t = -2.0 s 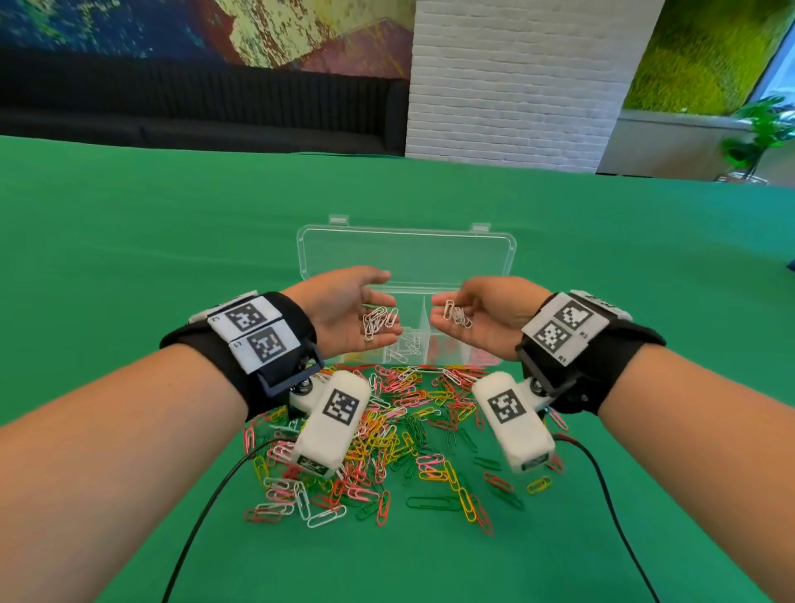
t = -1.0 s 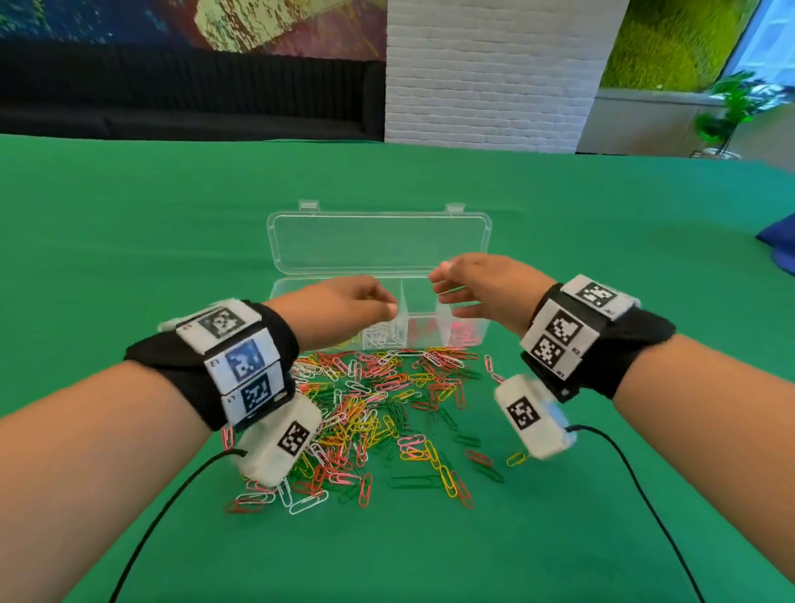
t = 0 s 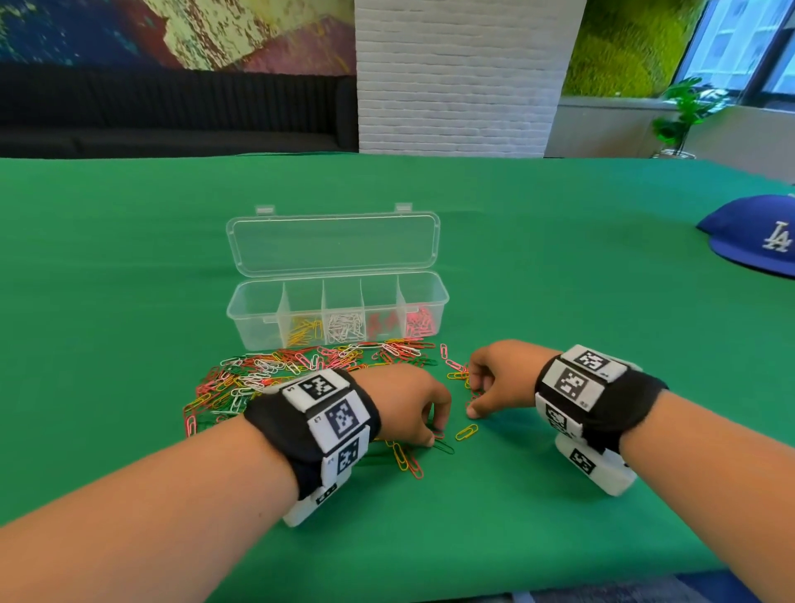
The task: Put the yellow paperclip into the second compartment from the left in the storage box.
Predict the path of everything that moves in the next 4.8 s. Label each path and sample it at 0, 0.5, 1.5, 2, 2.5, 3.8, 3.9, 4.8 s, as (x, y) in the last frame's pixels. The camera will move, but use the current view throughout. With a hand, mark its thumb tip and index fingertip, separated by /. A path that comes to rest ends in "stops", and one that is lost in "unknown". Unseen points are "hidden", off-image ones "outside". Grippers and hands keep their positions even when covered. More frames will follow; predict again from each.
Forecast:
left hand: (439, 435)/(446, 424) (435, 416)/(438, 419) (403, 373)/(405, 378) (422, 472)/(427, 458) (412, 407)/(406, 408) (339, 475)/(314, 456) (334, 465)/(323, 457) (288, 393)/(288, 373)
right hand: (463, 414)/(473, 389) (475, 397)/(471, 392) (482, 363)/(474, 368) (474, 337)/(471, 358) (417, 378)/(433, 372) (420, 374)/(422, 377) (416, 372)/(416, 379) (417, 362)/(405, 373)

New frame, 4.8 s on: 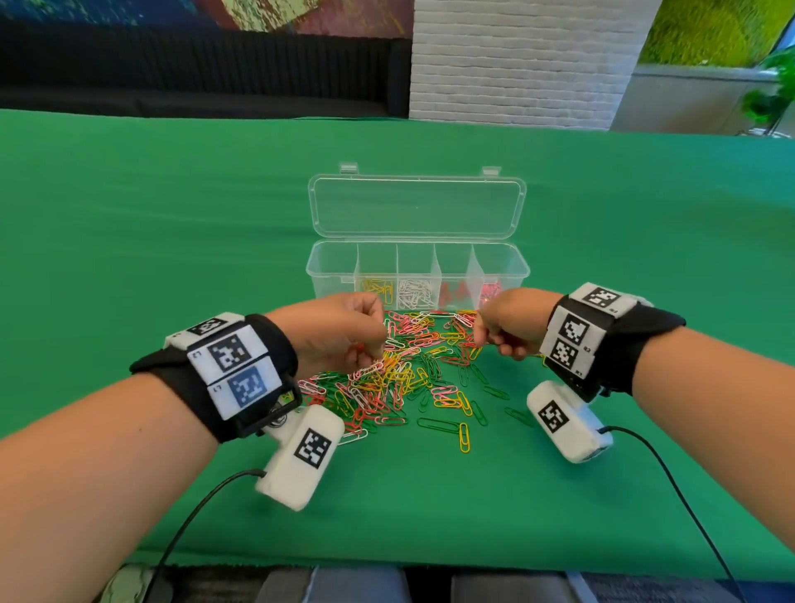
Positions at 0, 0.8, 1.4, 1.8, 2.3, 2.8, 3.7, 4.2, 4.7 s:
bunch of red paperclips: hidden hidden hidden (464, 326) (478, 305) (465, 249) hidden hidden hidden
left hand: (370, 353)/(376, 332) (412, 396)/(391, 385) (409, 354)/(398, 354) (405, 361)/(407, 358) (399, 346)/(427, 350) (442, 236)/(463, 235) (417, 338)/(441, 342) (438, 373)/(456, 365) (435, 374)/(434, 365)
right hand: (494, 335)/(484, 345) (457, 352)/(468, 349) (461, 325)/(469, 331) (480, 331)/(475, 331) (486, 306)/(481, 307) (473, 232)/(475, 244) (511, 336)/(485, 330) (488, 391)/(462, 359) (482, 372)/(486, 372)

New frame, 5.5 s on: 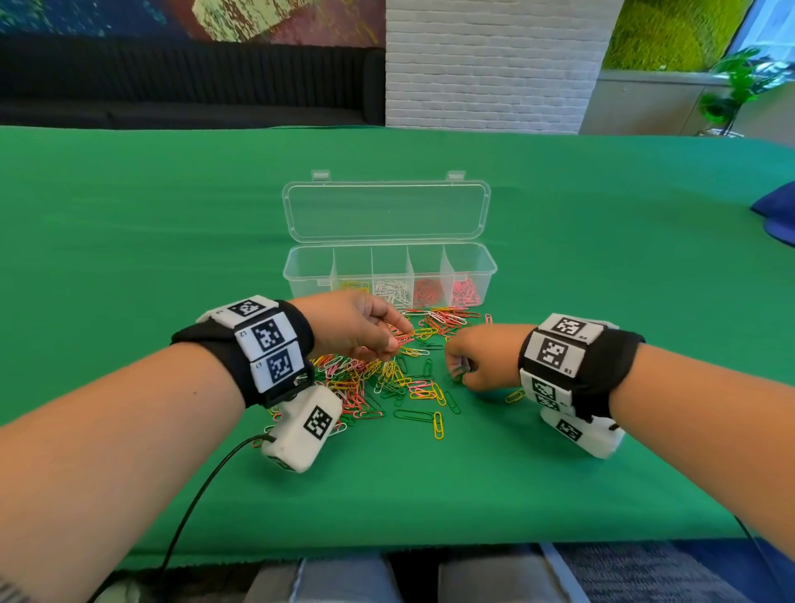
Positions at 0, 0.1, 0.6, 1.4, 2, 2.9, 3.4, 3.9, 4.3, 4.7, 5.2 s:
bunch of green paperclips: hidden hidden (476, 335) hidden hidden (499, 370) hidden hidden hidden hidden hidden
left hand: (393, 348)/(409, 335) (391, 353)/(406, 342) (392, 372)/(409, 355) (395, 327)/(407, 332) (422, 425)/(419, 407) (420, 425)/(411, 418) (356, 350)/(374, 340) (374, 357)/(404, 360) (413, 384)/(397, 376) (400, 390)/(395, 389) (398, 394)/(396, 397)
right hand: (461, 372)/(448, 374) (461, 372)/(448, 373) (475, 347)/(474, 340) (474, 360)/(479, 359) (477, 400)/(487, 398) (485, 360)/(466, 376) (439, 380)/(439, 378) (464, 365)/(479, 372) (441, 406)/(463, 391) (459, 396)/(460, 397) (452, 386)/(448, 386)

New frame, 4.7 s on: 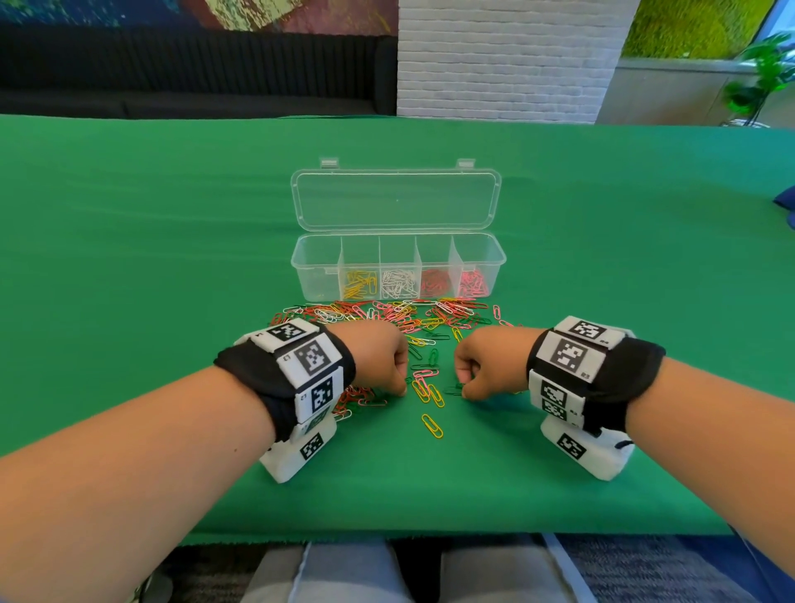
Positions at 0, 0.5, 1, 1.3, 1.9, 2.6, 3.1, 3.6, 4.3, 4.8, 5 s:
bunch of green paperclips: hidden hidden hidden (355, 318) (306, 244) (319, 283) stops
bunch of green paperclips: hidden hidden (472, 340) (437, 315) (362, 245) hidden hidden hidden hidden hidden hidden
bunch of yellow paperclips: hidden hidden hidden hidden hidden hidden hidden (518, 387) (521, 338) stops
left hand: (405, 378)/(400, 377) (402, 382)/(400, 384) (402, 351)/(410, 352) (368, 313)/(395, 314) (309, 232)/(326, 230) (325, 212)/(325, 219) (413, 380)/(429, 359) (434, 398)/(442, 387) (431, 397)/(431, 394) (441, 382)/(454, 379) (443, 379)/(450, 378)
right hand: (464, 385)/(465, 386) (457, 375)/(454, 375) (463, 346)/(458, 359) (441, 316)/(437, 324) (352, 242)/(343, 246) (347, 222)/(328, 220) (492, 344)/(475, 344) (518, 388)/(519, 379) (541, 324)/(526, 335) (524, 338)/(494, 326) (517, 335)/(508, 332)

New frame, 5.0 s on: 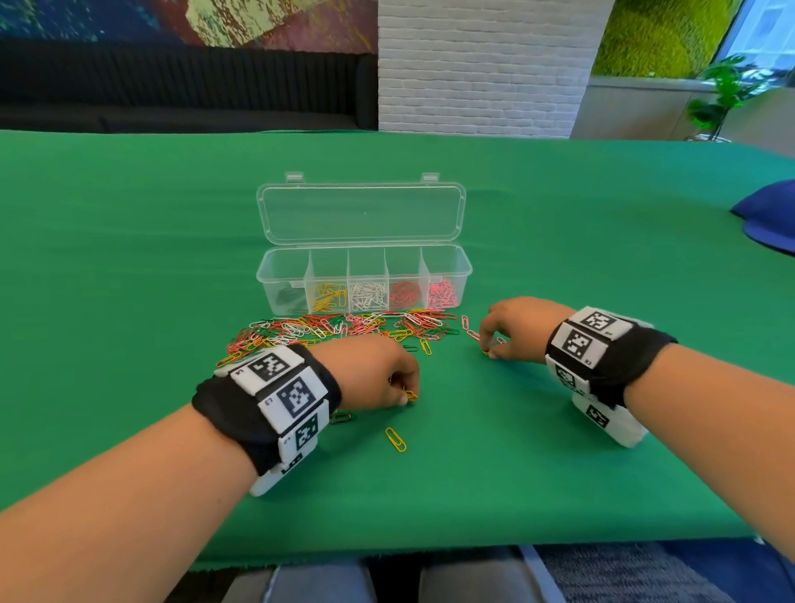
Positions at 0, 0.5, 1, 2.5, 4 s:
bunch of yellow paperclips: (410, 395) (415, 371) hidden hidden hidden
bunch of yellow paperclips: (490, 344) (493, 334) (496, 324) hidden hidden
left hand: (408, 393)/(416, 391) (412, 375)/(410, 379) (386, 377)/(397, 379) (322, 358)/(333, 360) (362, 336)/(359, 334)
right hand: (484, 346)/(476, 343) (484, 323)/(484, 328) (506, 313)/(481, 318) (426, 348)/(436, 343) (427, 322)/(431, 335)

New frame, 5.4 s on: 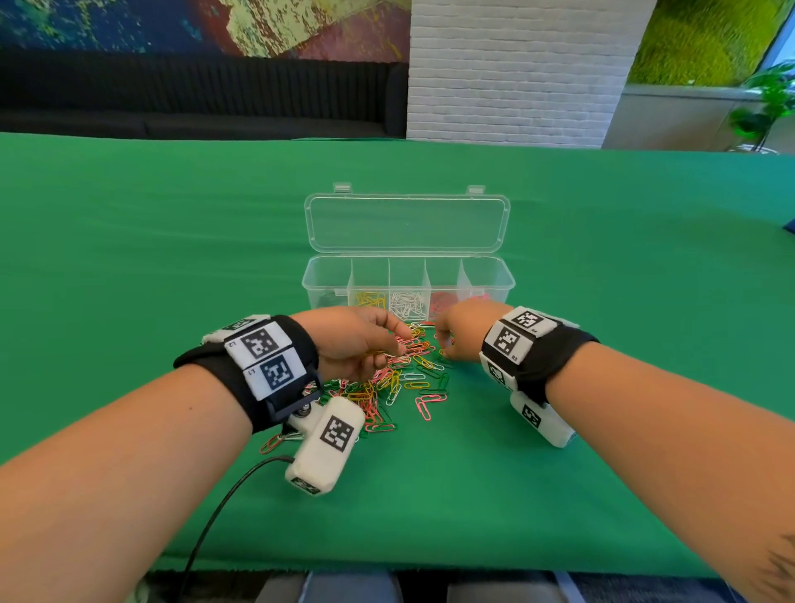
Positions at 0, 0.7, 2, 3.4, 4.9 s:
left hand: (397, 353)/(406, 337) (408, 377)/(414, 378) (380, 319)/(383, 321) (411, 350)/(423, 338) (435, 399)/(430, 395)
right hand: (444, 344)/(440, 346) (466, 317)/(475, 329) (465, 321)/(465, 323) (484, 312)/(471, 315) (517, 344)/(509, 347)

